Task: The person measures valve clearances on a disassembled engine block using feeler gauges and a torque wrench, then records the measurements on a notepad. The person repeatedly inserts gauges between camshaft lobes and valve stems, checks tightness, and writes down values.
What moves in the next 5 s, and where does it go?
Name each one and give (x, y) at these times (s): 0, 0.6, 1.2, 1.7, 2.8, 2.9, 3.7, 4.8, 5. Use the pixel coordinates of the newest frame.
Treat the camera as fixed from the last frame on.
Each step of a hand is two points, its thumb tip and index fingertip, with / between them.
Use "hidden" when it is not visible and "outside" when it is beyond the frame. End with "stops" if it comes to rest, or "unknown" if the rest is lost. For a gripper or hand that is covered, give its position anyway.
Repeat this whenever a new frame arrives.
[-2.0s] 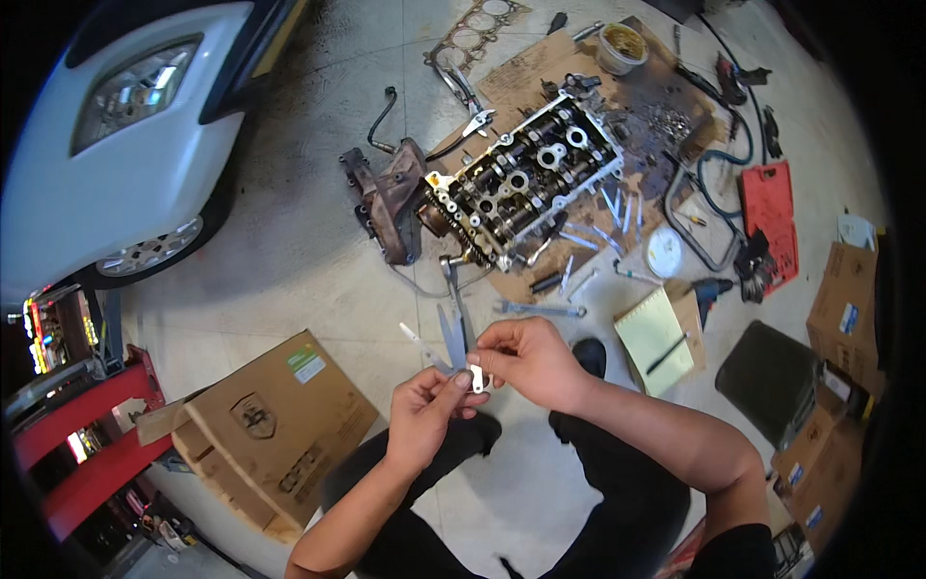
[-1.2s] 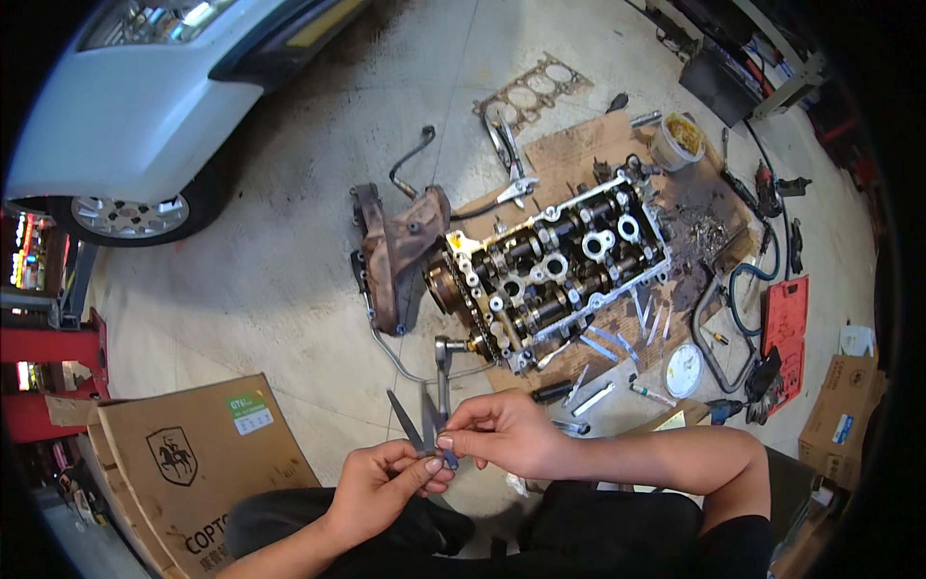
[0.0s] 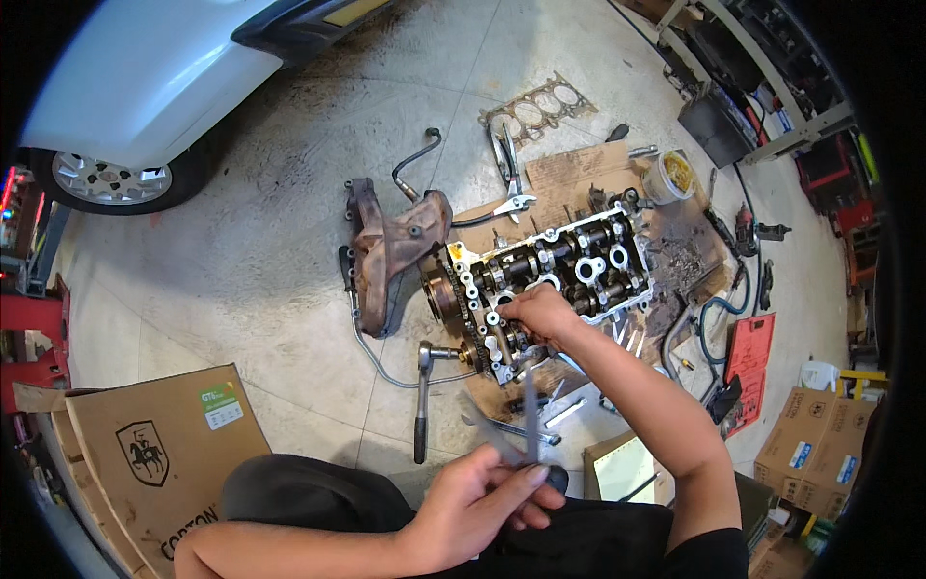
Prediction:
fanned bunch of feeler gauges: (514, 431) (585, 417) (496, 345) (509, 340) (500, 358) (491, 362) (405, 328) (427, 330) (433, 321)
single feeler gauge blade: hidden hidden (532, 298) (578, 312) (552, 340) (549, 334) hidden hidden hidden
left hand: (534, 471)/(533, 476) (597, 460)/(593, 460) (526, 383)/(527, 387) (547, 382)/(548, 372) (529, 409)/(510, 420) (524, 406)/(506, 416) (429, 363)/(432, 371) (451, 372)/(454, 371) (458, 357)/(460, 361)
right hand: (500, 309)/(509, 321) (502, 305)/(509, 313) (544, 308)/(545, 321) (578, 349)/(577, 350) (538, 383)/(532, 381) (540, 370)/(534, 373) (500, 305)/(507, 304) stops

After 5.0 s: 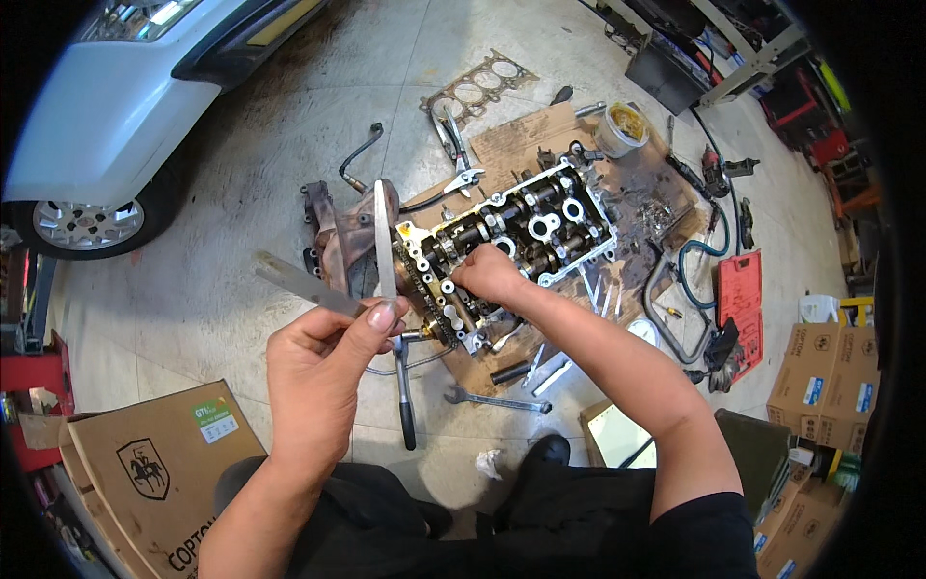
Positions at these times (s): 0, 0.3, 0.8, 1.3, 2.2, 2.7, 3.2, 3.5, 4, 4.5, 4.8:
fanned bunch of feeler gauges: (356, 279) (420, 235) (698, 373) (651, 350) (621, 389) (644, 398) (642, 398) (642, 398) (635, 405) stops
black and blue pen: (637, 452) (637, 452) (637, 452) (636, 455) (685, 469) (637, 470) stops
left hand: (382, 309)/(391, 317) (443, 267)/(445, 280) (694, 400)/(685, 408) (656, 385)/(631, 391) (623, 408)/(615, 417) (642, 416)/(640, 422) (639, 413)/(638, 423) (637, 415)/(637, 424) (633, 425)/(629, 432) stops
right hand: (454, 276)/(463, 278) (480, 247)/(493, 256) (708, 408)/(709, 405) (645, 453)/(646, 450) (679, 455)/(683, 456) (640, 450)/(645, 449) stops

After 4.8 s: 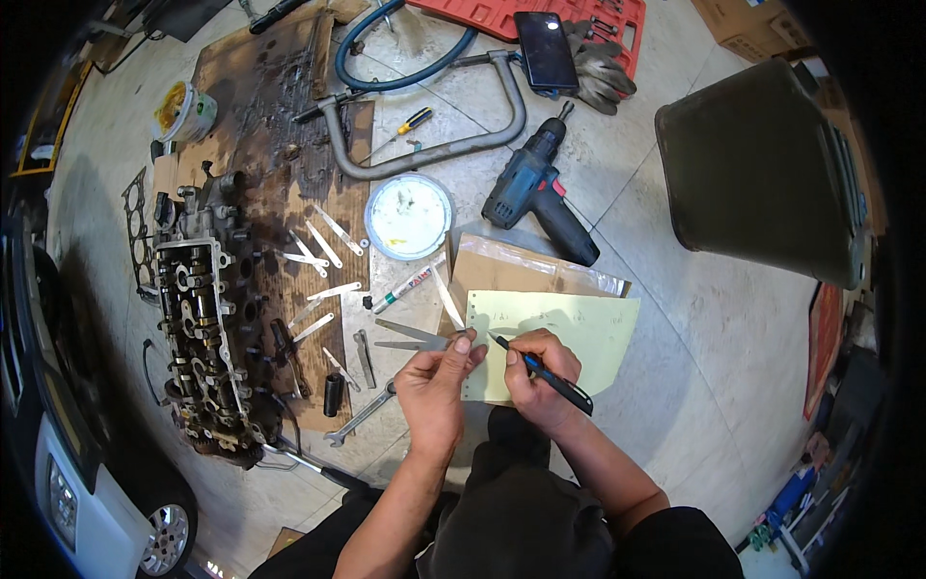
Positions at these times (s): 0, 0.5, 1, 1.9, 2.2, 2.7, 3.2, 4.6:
fanned bunch of feeler gauges: (434, 324) (439, 319) (435, 318) (435, 316) (434, 317) (435, 317) (434, 318) (318, 432)
black and blue pen: (544, 373) (547, 369) (543, 369) (544, 365) (550, 365) (549, 362) (553, 363) (321, 308)
left hand: (461, 343)/(464, 358) (466, 339)/(469, 355) (457, 337)/(464, 355) (459, 336)/(464, 352) (459, 336)/(464, 352) (458, 336)/(463, 352) (457, 336)/(463, 353) (337, 449)/(345, 455)
right hand: (511, 352)/(520, 348) (516, 350)/(524, 347) (510, 349)/(518, 344) (511, 347)/(519, 341) (517, 344)/(524, 339) (516, 342)/(523, 339) (518, 344)/(527, 341) (368, 259)/(375, 258)

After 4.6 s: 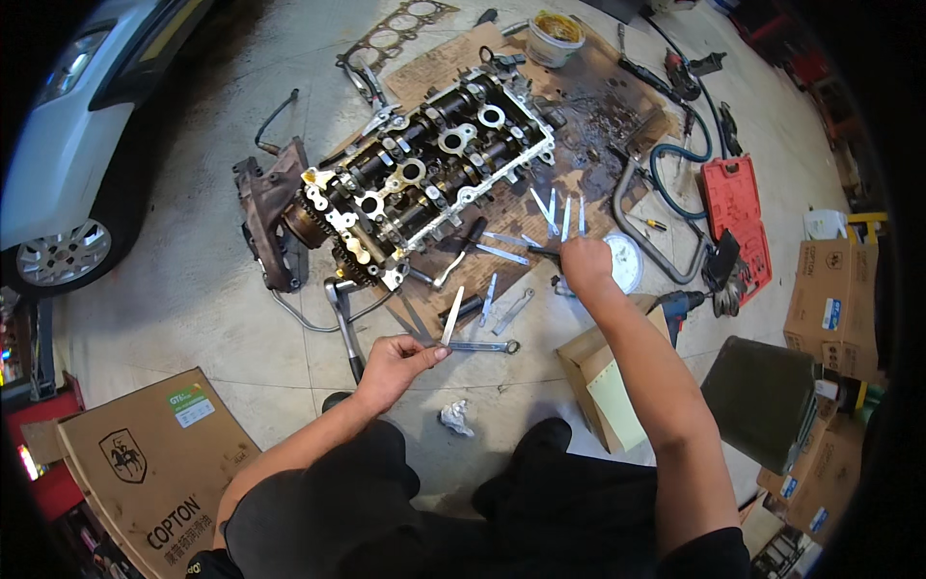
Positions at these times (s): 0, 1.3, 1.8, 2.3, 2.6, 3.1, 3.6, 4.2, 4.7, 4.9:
black and blue pen: (547, 253) (570, 262) stops
single feeler gauge blade: (489, 298) (489, 303) (418, 192) hidden hidden hidden hidden hidden hidden (450, 218)
right hand: (574, 258)/(572, 261) (494, 312)/(502, 316) (438, 215)/(443, 214) (408, 197)/(408, 207) (403, 197)/(405, 207) (399, 196)/(407, 204) (397, 195)/(405, 203) (395, 194)/(408, 200) (392, 194)/(409, 198) (463, 250)/(461, 259)

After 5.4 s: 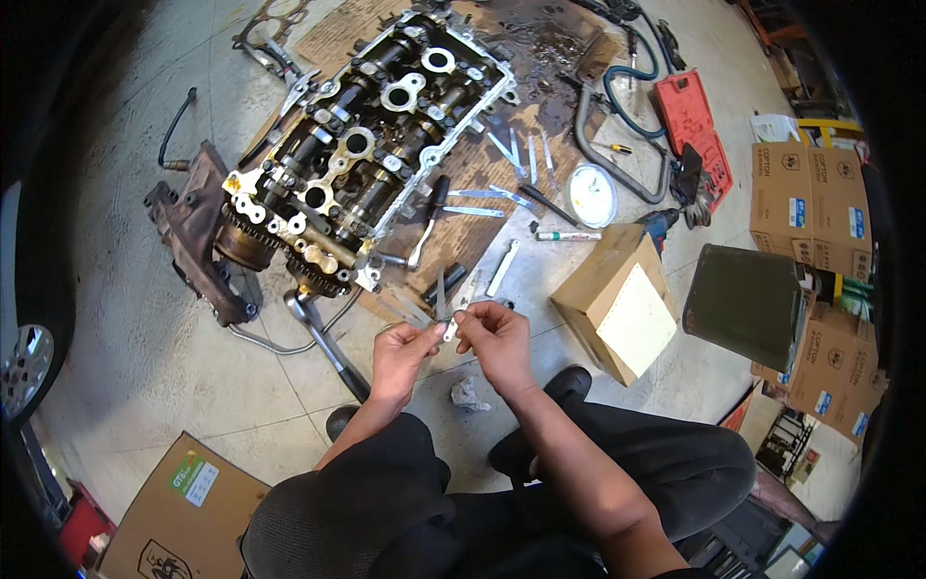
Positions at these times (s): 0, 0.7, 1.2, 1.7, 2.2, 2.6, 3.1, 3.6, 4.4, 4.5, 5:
left hand: (438, 327)/(434, 342) (446, 334)/(440, 347) (448, 333)/(442, 345) (446, 332)/(439, 348) (449, 339)/(437, 353) (448, 340)/(440, 352) (449, 342)/(439, 353) (445, 346)/(429, 351) (440, 329)/(443, 333) (437, 333)/(440, 336) (432, 333)/(431, 340)
right hand: (458, 316)/(459, 321) (458, 319)/(459, 323) (458, 317)/(459, 324) (468, 302)/(468, 315) (465, 304)/(468, 316) (483, 289)/(478, 303) (458, 308)/(461, 313) (427, 335)/(428, 322) (455, 326)/(463, 323) (450, 335)/(457, 334) (448, 319)/(453, 318)

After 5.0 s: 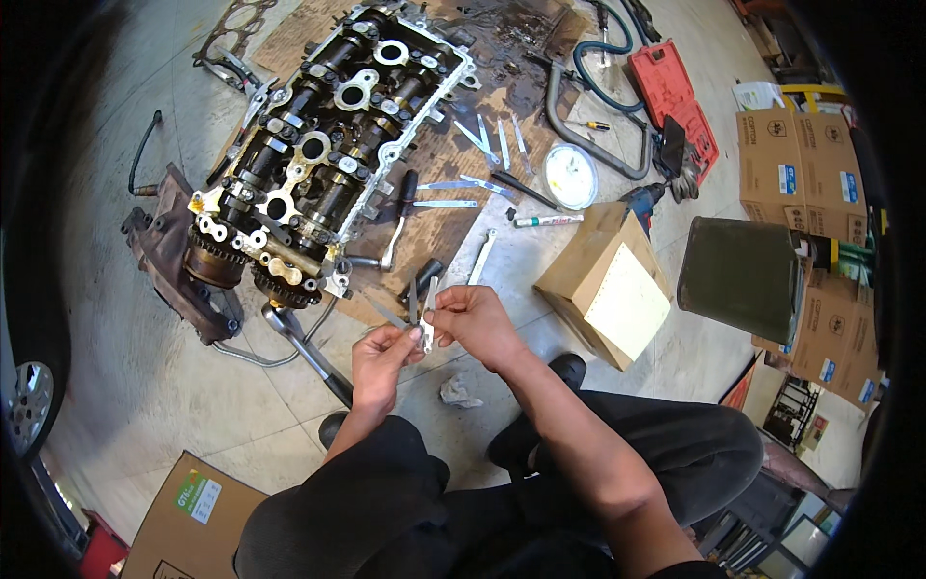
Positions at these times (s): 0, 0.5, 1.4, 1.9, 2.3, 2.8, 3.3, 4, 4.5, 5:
fanned bunch of feeler gauges: (404, 310) (407, 305) (409, 308) (410, 308) (411, 307) (419, 306) (419, 306) (420, 306) (422, 306) (326, 305)
single feeler gauge blade: (446, 204) (446, 204) (444, 215) (423, 226) (389, 244) stops
single feeler gauge blade: (444, 185) (444, 185) (444, 185) (444, 185) (445, 180) (465, 193) (466, 212) (462, 222) (466, 206) (450, 209)
left hand: (413, 333)/(413, 339) (413, 329)/(415, 335) (412, 334)/(410, 343) (409, 335)/(409, 344) (414, 337)/(412, 345) (419, 337)/(418, 345) (422, 338)/(422, 342) (422, 338)/(421, 343) (422, 340)/(422, 343) (345, 342)/(347, 328)
right hand: (427, 317)/(432, 316) (429, 311)/(433, 311) (456, 233)/(456, 219) (462, 228)/(458, 217) (465, 187)/(465, 181) (471, 197)/(472, 186) (506, 166)/(435, 185) (503, 178)/(423, 191) (466, 209)/(445, 180) (465, 196)/(450, 186)

